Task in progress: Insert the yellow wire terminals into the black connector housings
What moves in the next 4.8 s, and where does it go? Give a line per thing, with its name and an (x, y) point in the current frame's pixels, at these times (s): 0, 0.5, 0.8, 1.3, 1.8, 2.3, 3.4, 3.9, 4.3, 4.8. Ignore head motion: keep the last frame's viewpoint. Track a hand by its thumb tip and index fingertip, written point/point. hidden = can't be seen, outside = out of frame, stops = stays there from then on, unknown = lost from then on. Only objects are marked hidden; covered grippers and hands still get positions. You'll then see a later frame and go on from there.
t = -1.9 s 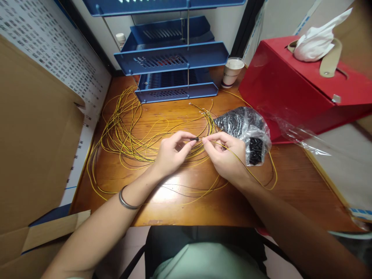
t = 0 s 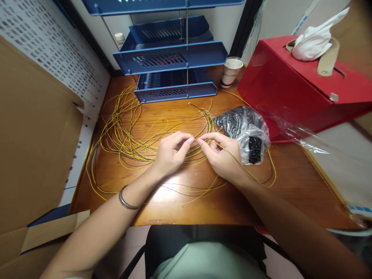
yellow wire with terminal: (237, 160) (238, 162) (238, 162) (239, 150) (237, 154) (236, 160) (233, 169) (235, 164) (235, 162) (235, 166)
left hand: (193, 139)/(194, 144) (194, 140)/(195, 145) (194, 139)/(195, 145) (194, 142)/(196, 134) (194, 143)/(196, 143) (194, 141)/(195, 145) (194, 142)/(192, 148) (192, 139)/(192, 140) (195, 142)/(197, 140) (192, 140)/(194, 142)

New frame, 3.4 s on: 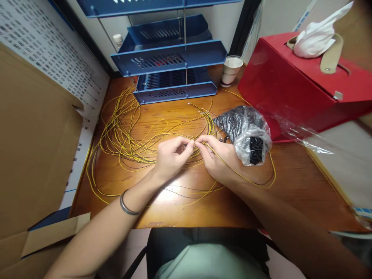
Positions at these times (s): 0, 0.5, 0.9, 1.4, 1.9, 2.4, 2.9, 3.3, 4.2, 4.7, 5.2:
yellow wire with terminal: (234, 170) (235, 166) (235, 164) (235, 168) (235, 167) (235, 166) (235, 164) (238, 157) (237, 161) (237, 159) (236, 158)
left hand: (194, 143)/(192, 149) (191, 141)/(192, 141) (195, 143)/(197, 141) (192, 142)/(193, 143) (193, 141)/(194, 139) (192, 142)/(194, 143) (191, 139)/(192, 140) (193, 141)/(195, 139) (193, 141)/(195, 143) (193, 141)/(195, 144) (192, 141)/(192, 134)
right hand: (197, 144)/(195, 144) (202, 140)/(200, 140) (200, 142)/(198, 142) (201, 141)/(199, 141) (203, 139)/(202, 141) (202, 142)/(199, 141) (202, 140)/(200, 142) (203, 139)/(202, 141) (200, 142)/(198, 143) (201, 142)/(200, 144) (204, 141)/(205, 144)

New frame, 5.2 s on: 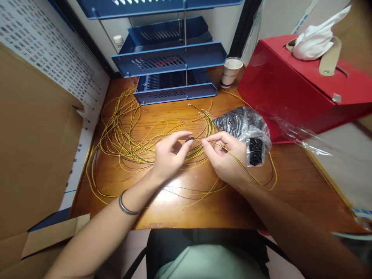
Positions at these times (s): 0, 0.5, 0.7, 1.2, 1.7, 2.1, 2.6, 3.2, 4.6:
yellow wire with terminal: (236, 159) (236, 160) (236, 161) (235, 164) (236, 167) (235, 170) (235, 170) (235, 170) (234, 166)
left hand: (192, 142)/(192, 135) (194, 142)/(195, 139) (194, 142)/(196, 139) (194, 143)/(196, 140) (195, 144)/(197, 141) stops

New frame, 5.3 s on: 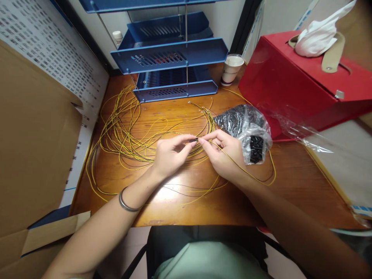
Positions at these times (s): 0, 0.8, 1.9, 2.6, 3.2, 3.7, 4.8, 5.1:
yellow wire with terminal: (234, 161) (234, 161) (234, 157) (234, 162) (232, 166) (227, 160) (226, 149) (227, 149)
left hand: (196, 143)/(196, 140) (196, 143)/(197, 140) (195, 142)/(199, 138) (191, 138)/(197, 144) (196, 140)/(188, 159) (178, 125)/(179, 149) (187, 129)/(186, 151) (180, 126)/(181, 148)
right hand: (201, 141)/(202, 144) (201, 141)/(202, 144) (202, 139)/(202, 143) (195, 144)/(196, 141) (194, 147)/(192, 147) stops

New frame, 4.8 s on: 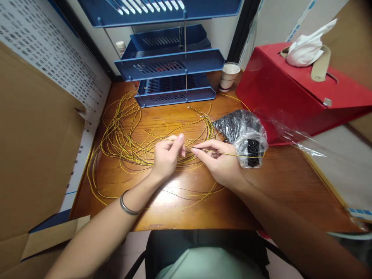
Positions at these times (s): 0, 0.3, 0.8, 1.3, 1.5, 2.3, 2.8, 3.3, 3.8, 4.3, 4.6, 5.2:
black connector housing: (194, 148) (194, 148) (199, 144) (200, 142) (203, 139) (196, 148) (193, 150) (193, 149) (196, 145) stops
yellow wire with terminal: (224, 153) (225, 153) (223, 147) (190, 139) (187, 137) (189, 146) (188, 149) (188, 148) (193, 145) (188, 143) (189, 145) (190, 144)
left hand: (186, 134)/(186, 155) (180, 131)/(181, 152) (172, 125)/(175, 145) (177, 129)/(178, 147) (165, 127)/(166, 142) (184, 132)/(187, 139) (185, 130)/(183, 150) (190, 132)/(178, 158) (196, 138)/(189, 159) (183, 130)/(181, 148) (190, 135)/(186, 152) (188, 137)/(192, 158)
right hand: (192, 150)/(192, 151) (193, 149)/(193, 150) (197, 144)/(198, 147) (198, 144)/(198, 146) (202, 140)/(203, 141) (194, 149)/(195, 150) (191, 151)/(191, 153) (192, 150)/(192, 152) (194, 147)/(195, 149) stops

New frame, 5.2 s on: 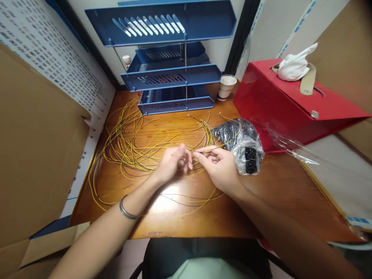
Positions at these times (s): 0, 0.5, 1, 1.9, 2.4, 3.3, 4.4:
yellow wire with terminal: (190, 151) (188, 147) (191, 150) (191, 153) (186, 146) (188, 148) (174, 151)
left hand: (188, 144)/(192, 164) (180, 137)/(178, 154) (190, 145)/(188, 160) (194, 149)/(191, 159) (182, 140)/(179, 149) (183, 144)/(182, 154) (194, 149)/(192, 155)

